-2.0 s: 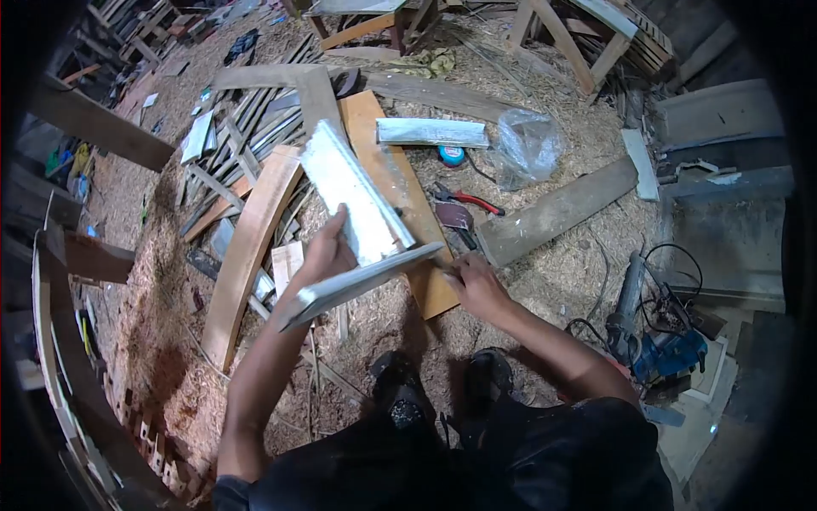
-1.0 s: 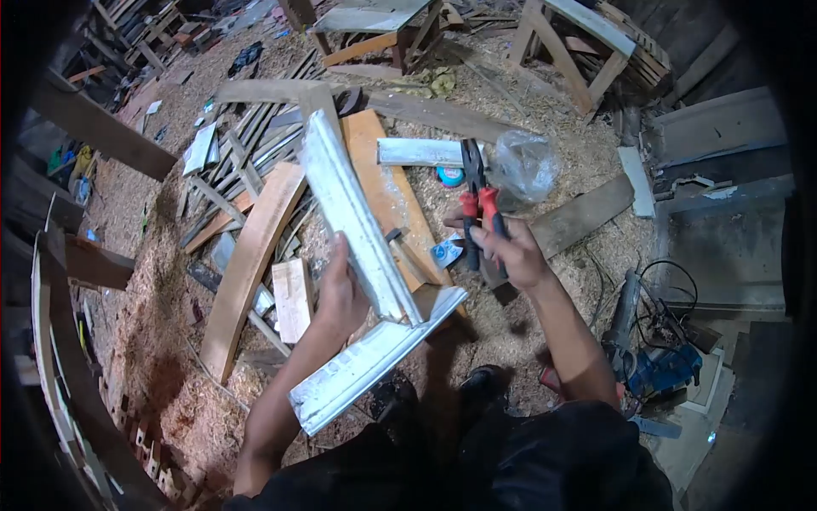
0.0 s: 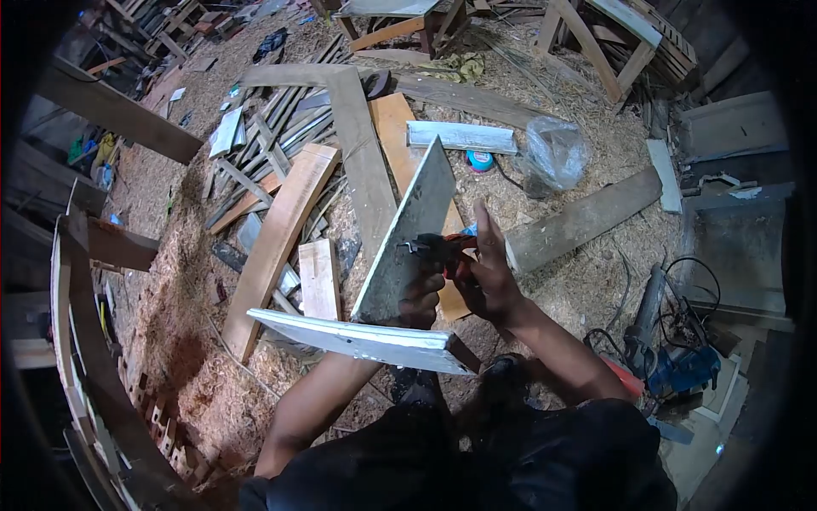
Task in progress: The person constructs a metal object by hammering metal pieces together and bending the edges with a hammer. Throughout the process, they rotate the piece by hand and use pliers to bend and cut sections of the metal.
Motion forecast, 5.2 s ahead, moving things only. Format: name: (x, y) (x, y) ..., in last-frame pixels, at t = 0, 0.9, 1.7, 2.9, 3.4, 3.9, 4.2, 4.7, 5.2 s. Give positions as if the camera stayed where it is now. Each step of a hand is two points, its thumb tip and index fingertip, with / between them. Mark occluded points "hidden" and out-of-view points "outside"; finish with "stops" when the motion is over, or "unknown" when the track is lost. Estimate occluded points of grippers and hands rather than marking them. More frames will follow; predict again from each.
white painted board: (406, 236) (448, 268) (425, 274) (401, 289) (406, 300) (407, 303) (390, 293) (419, 264) (429, 295)
white painted board with grooved edge: (366, 341) (359, 252) (375, 186) (364, 173) (386, 183) (389, 192) (371, 206) (359, 168) (368, 189)
red and black pliers: (447, 248) (437, 212) (447, 229) (417, 259) (429, 272) (432, 279) (437, 255) (464, 247) (472, 278)
left hand: (398, 239)/(430, 252) (407, 278)/(436, 259) (425, 266)/(412, 242) (353, 169)/(352, 169) (381, 180)/(365, 187) (388, 189)/(371, 193) (367, 202)/(358, 199) (345, 173)/(350, 180) (330, 175)/(356, 186)
right hand: (457, 267)/(450, 254) (446, 239)/(461, 246) (475, 259)/(469, 233) (446, 288)/(451, 260) (453, 308)/(454, 276) (451, 319)/(441, 301) (488, 302)/(455, 278) (473, 284)/(460, 255) (472, 314)/(465, 278)

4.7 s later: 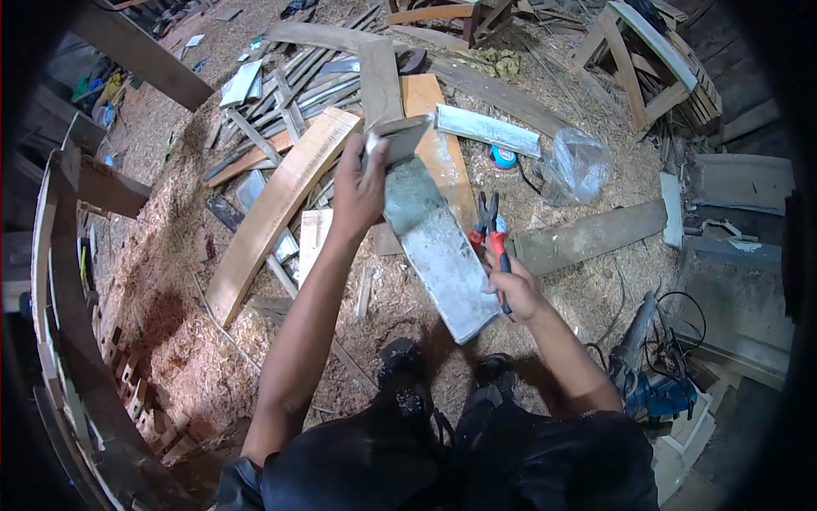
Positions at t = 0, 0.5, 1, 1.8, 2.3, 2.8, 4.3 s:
white painted board: (440, 252) (452, 286) (456, 275) (442, 254) (422, 288) (406, 289) (368, 149)
white painted board with grooved edge: (398, 141) (403, 164) (415, 155) (395, 160) (392, 201) (412, 208) (438, 239)
red and black pliers: (493, 243) (515, 278) (528, 283) (498, 271) (455, 321) (485, 253) (506, 286)
left hand: (384, 142)/(385, 151) (367, 141)/(390, 158) (390, 179)/(399, 172) (353, 193)/(367, 152) (390, 206)/(376, 192) (348, 214)/(396, 213) (418, 202)/(410, 199)
right hand: (489, 280)/(477, 249) (496, 312)/(490, 274) (500, 317)/(498, 277) (459, 293)/(475, 261) (439, 330)/(450, 301) (476, 271)/(496, 251) (465, 301)/(480, 275)

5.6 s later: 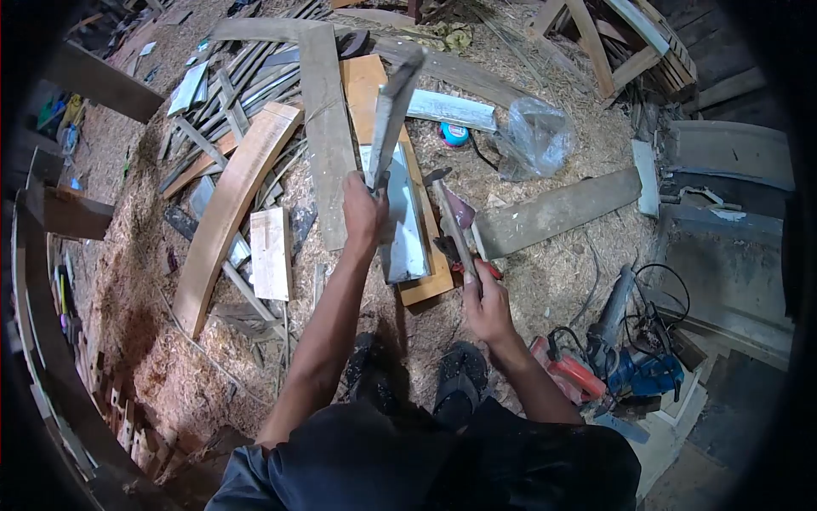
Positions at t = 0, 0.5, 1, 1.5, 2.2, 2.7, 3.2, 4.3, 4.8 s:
white painted board: (393, 118) (424, 119) (428, 120) (411, 108) (378, 103) (412, 113) (455, 131) (465, 169) (403, 181)
white painted board with grooved edge: (398, 215) (399, 213) (400, 214) (403, 215) (402, 213) (400, 218) (400, 217) (383, 213) (306, 173)
wooden-handled hammer: (453, 226) (447, 202) (472, 206) (457, 208) (456, 181) (462, 166) (472, 78) (467, 233) (418, 252)
left hand: (383, 183)/(364, 178) (385, 185)/(362, 179) (386, 184)/(363, 178) (387, 176)/(364, 180) (385, 170)/(363, 178) (388, 179)/(368, 182) (396, 197)/(378, 185) (406, 222)/(376, 153) (309, 82)/(315, 88)
right hand: (468, 279)/(470, 260) (476, 247)/(475, 233) (488, 233)/(486, 220) (475, 261)/(480, 238) (477, 255)/(485, 226) (465, 234)/(473, 228) (459, 129)/(469, 131) (497, 166)/(491, 172) (450, 169)/(432, 178)

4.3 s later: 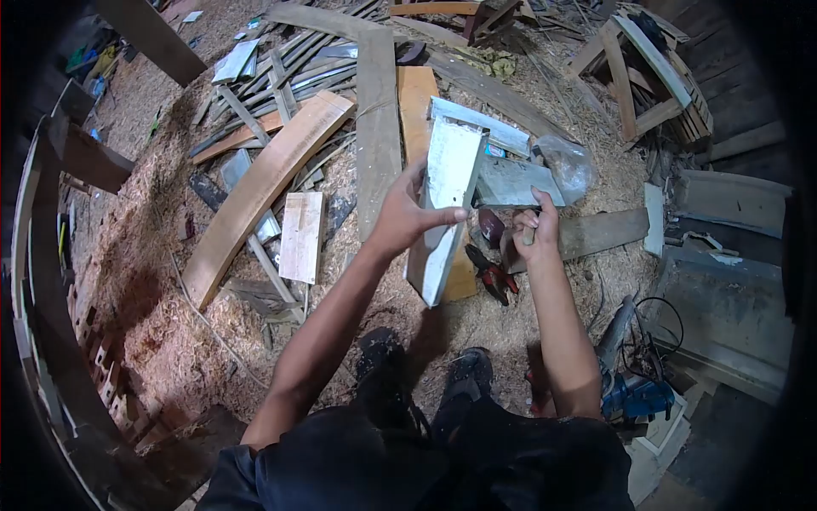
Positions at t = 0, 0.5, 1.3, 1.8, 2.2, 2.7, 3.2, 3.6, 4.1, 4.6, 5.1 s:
white painted board: (513, 183) (488, 177) (438, 212) (423, 214) (450, 228) (456, 240) hidden hidden hidden (456, 213) (431, 250)
white painted board with grooved edge: (444, 207) (405, 151) (383, 166) (360, 163) (391, 182) (401, 198) (466, 198) (455, 183) (426, 180) (419, 171) (437, 169)
wooden-handled hammer: (529, 230) (499, 215) (463, 302) (466, 331) (521, 118) (546, 122) (571, 125) (567, 120) (529, 102) (495, 99) (520, 90)
left hand: (468, 217)/(443, 153) (436, 74)/(423, 81) (424, 97)/(394, 119) (389, 110)/(381, 132) (428, 114)/(412, 138) (441, 106)/(425, 130) (425, 94)/(432, 108) (463, 161)/(469, 176) (434, 172)/(440, 175) (426, 121)/(429, 144) (445, 139)/(450, 118)
right hand: (536, 186)/(528, 191) (505, 180)/(489, 185) (467, 317)/(466, 330) (497, 344)/(501, 334) (478, 181)/(483, 154) (474, 181)/(471, 159) (493, 167)/(488, 143) (500, 163)/(497, 141) (488, 163)/(486, 142) (477, 171)/(476, 163) (484, 158)/(479, 153)

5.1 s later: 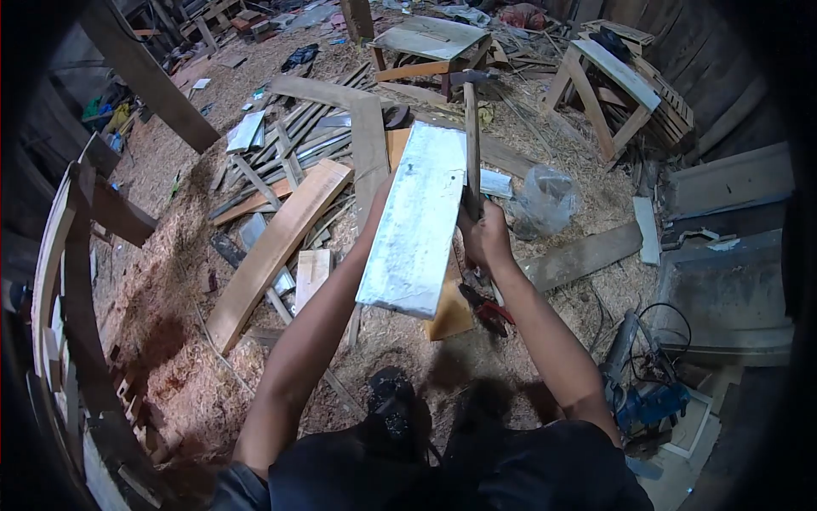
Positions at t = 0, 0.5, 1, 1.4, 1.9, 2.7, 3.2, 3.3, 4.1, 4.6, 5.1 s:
white painted board: (417, 287) (407, 314) (383, 313) (404, 308) (479, 332) (435, 336) (439, 330) (439, 331) (438, 339) (389, 348) (431, 344)
white painted board with grooved edge: (415, 218) (463, 209) (456, 235) (451, 256) (424, 257) (410, 256) stops
wooden-handled hammer: (472, 141) (490, 205) (478, 249) (517, 245) (459, 276) (430, 272) (427, 267) (434, 251) (426, 269) (413, 270) (429, 258)
left hand: (419, 192)/(422, 174) (437, 240)/(426, 238) (416, 267)/(398, 266) (412, 272)/(402, 269) (392, 276)/(387, 278) (374, 276)/(371, 278) (374, 276)/(370, 279) (373, 273)/(370, 276) (372, 272)/(369, 277) (366, 268)/(361, 272) (366, 266)/(359, 269)
right hand: (450, 203)/(447, 200) (460, 227)/(461, 235) (457, 244)/(457, 256) (500, 264)/(499, 264) (473, 326)/(475, 310) (458, 304)/(455, 287) (456, 293)/(452, 275) (458, 287)/(455, 268) (459, 291)/(456, 273) (445, 298)/(442, 277) (445, 290)/(446, 276)

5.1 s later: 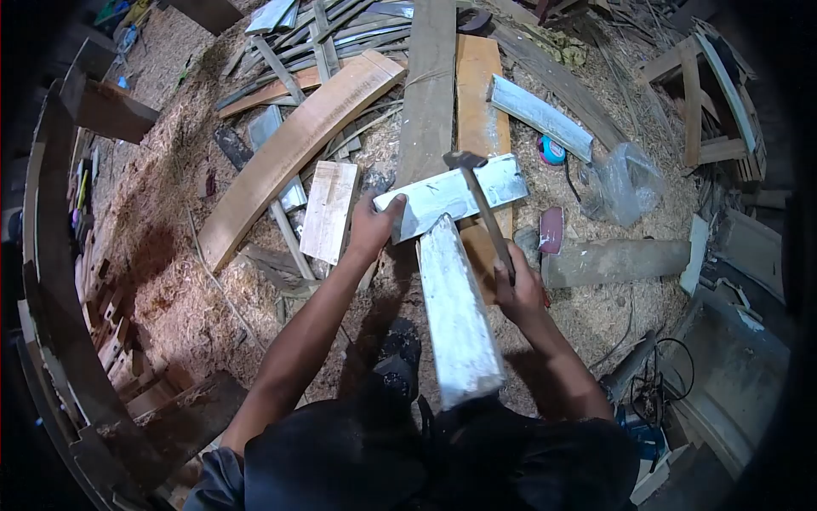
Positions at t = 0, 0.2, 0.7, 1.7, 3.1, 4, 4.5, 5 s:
white painted board: (457, 310) (484, 295) (496, 295) (528, 299) stops
wooden-handled hammer: (486, 215) (509, 213) (523, 225) (502, 256) (483, 271) (510, 275) (471, 271) (499, 273)
left hand: (401, 198)/(391, 198) (403, 199)/(394, 199) (408, 204)/(409, 201) (443, 232)/(439, 225) (431, 229)/(427, 225) stops
right hand: (496, 262)/(500, 243) (494, 268)/(506, 254) (511, 279)/(523, 266) (502, 312)/(510, 292) (494, 326)/(508, 298) (486, 326)/(498, 302) (481, 324)/(495, 302) (481, 318)/(487, 303)

